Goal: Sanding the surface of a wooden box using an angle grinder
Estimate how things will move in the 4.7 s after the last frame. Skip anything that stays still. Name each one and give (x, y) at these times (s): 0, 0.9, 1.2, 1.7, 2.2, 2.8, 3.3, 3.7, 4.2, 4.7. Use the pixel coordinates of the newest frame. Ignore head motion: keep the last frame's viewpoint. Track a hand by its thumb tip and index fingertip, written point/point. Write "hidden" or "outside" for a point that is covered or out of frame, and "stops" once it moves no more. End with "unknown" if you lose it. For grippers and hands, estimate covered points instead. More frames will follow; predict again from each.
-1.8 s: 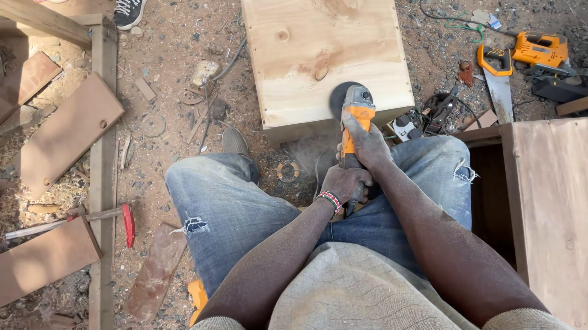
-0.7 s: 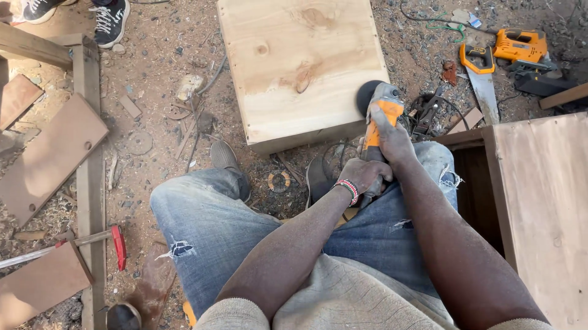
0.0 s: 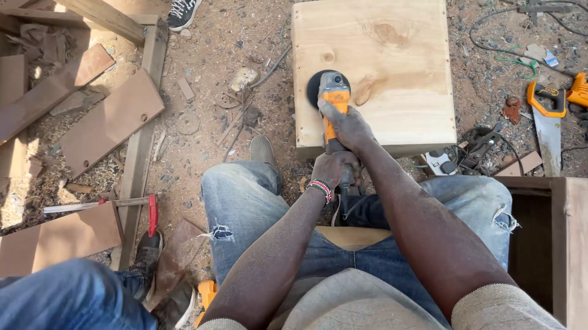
orange angle grinder: (334, 113) (422, 116) (445, 115) (351, 108) (308, 120) (436, 117) (413, 117) (350, 115) (313, 121) (409, 120)
left hand: (361, 157)/(358, 158) (438, 168)/(425, 163) (464, 171)/(441, 167) (362, 157)/(363, 154) (346, 162)/(340, 160) (449, 168)/(437, 167) (415, 174)/(409, 170) (366, 161)/(365, 161) (346, 164)/(341, 163) (425, 174)/(415, 173)
right hand: (313, 104)/(324, 116) (405, 97)/(404, 115) (427, 94)/(421, 116) (326, 97)/(336, 112) (285, 115)/(301, 124) (425, 93)/(426, 110) (392, 97)/(394, 118) (337, 103)/(346, 117) (294, 114)/(309, 123) (384, 106)/(389, 124)

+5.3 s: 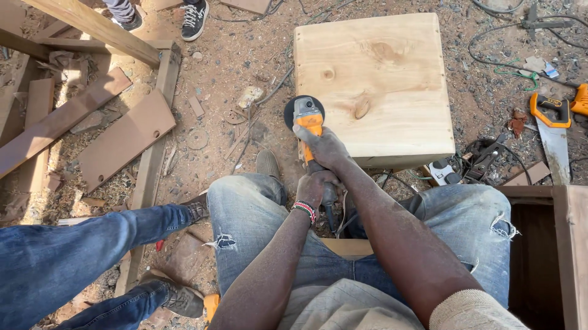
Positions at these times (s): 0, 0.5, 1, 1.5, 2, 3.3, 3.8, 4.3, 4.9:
orange angle grinder: (311, 136) (354, 132) (317, 139) (325, 136) (367, 141) (338, 126) (445, 115) (359, 107) (350, 105)
left hand: (345, 178)/(339, 177) (381, 179)/(376, 174) (350, 181)/(345, 180) (356, 174)/(350, 174) (400, 186)/(394, 183) (376, 172)/(369, 169) (463, 168)/(450, 169) (382, 148)/(374, 149) (381, 148)/(372, 149)
right hand: (292, 128)/(306, 136) (335, 124)/(344, 135) (302, 132)/(313, 141) (309, 127)/(320, 137) (351, 135)/(362, 146) (326, 121)/(336, 129) (436, 97)/(435, 116) (337, 96)/(348, 111) (325, 95)/(335, 109)

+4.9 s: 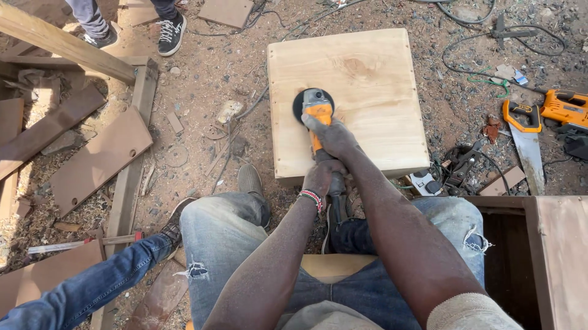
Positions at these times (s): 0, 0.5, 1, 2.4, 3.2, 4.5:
orange angle grinder: (319, 126) (378, 118) (325, 121) (334, 123) (392, 128) (380, 134)
left hand: (351, 167)/(345, 166) (391, 169)/(388, 163) (352, 168)/(345, 164) (347, 168)/(346, 168) (417, 178)/(407, 178) (405, 186)/(394, 185)
right hand: (291, 118)/(304, 130) (351, 102)/(363, 125) (300, 110)/(313, 126) (311, 113)/(320, 128) (368, 118)/(373, 134) (356, 124)/(365, 141)

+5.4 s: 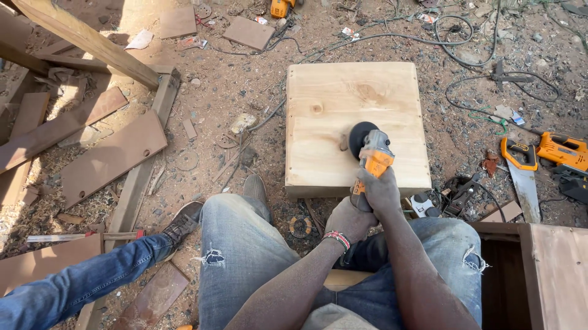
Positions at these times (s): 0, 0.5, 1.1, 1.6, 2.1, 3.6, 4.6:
orange angle grinder: (372, 168) (393, 205) (394, 206) (380, 197) (380, 197) (387, 196) (426, 195)
left hand: (378, 220)/(368, 214) (378, 266)/(359, 250) (378, 269)/(361, 251) (373, 257)/(368, 244) (377, 252)/(350, 226) (369, 233)/(357, 239) (407, 258)/(389, 236)
right hand: (358, 168)/(369, 167) (380, 200)/(387, 196) (387, 201)/(391, 197) (369, 200)/(373, 190) (373, 194)/(373, 185) (380, 193)/(380, 188) (413, 191)/(429, 187)

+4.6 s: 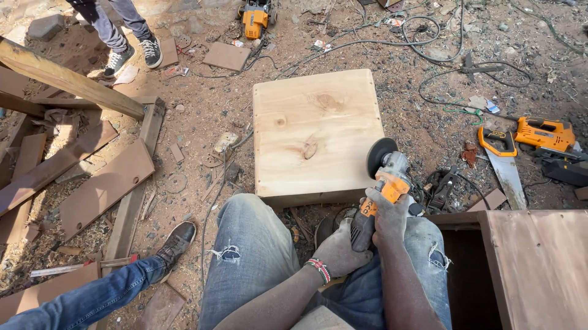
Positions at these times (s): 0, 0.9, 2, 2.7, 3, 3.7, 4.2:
orange angle grinder: (382, 192) (333, 187) (332, 190) (328, 191) (314, 181) (288, 143) (280, 143)
left hand: (369, 255)/(353, 235) (334, 242)/(323, 225) (350, 251)/(340, 242) (334, 252)/(328, 236) (331, 241)/(324, 228) (315, 186)/(320, 183) (314, 178)/(320, 180)
right hand: (369, 190)/(386, 184) (318, 185)/(329, 179) (320, 188)/(334, 182) (311, 191)/(325, 188) (292, 177)/(308, 179) (262, 141)/(287, 145) (257, 143)/(280, 141)

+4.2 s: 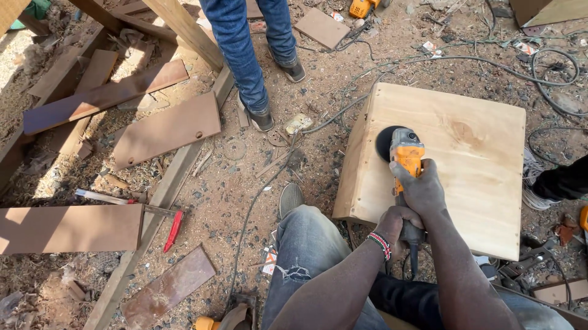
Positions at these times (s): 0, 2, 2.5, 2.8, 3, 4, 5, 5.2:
orange angle grinder: (406, 168) hidden (428, 148) (379, 143) (405, 145) (537, 226) (448, 164) (508, 184)

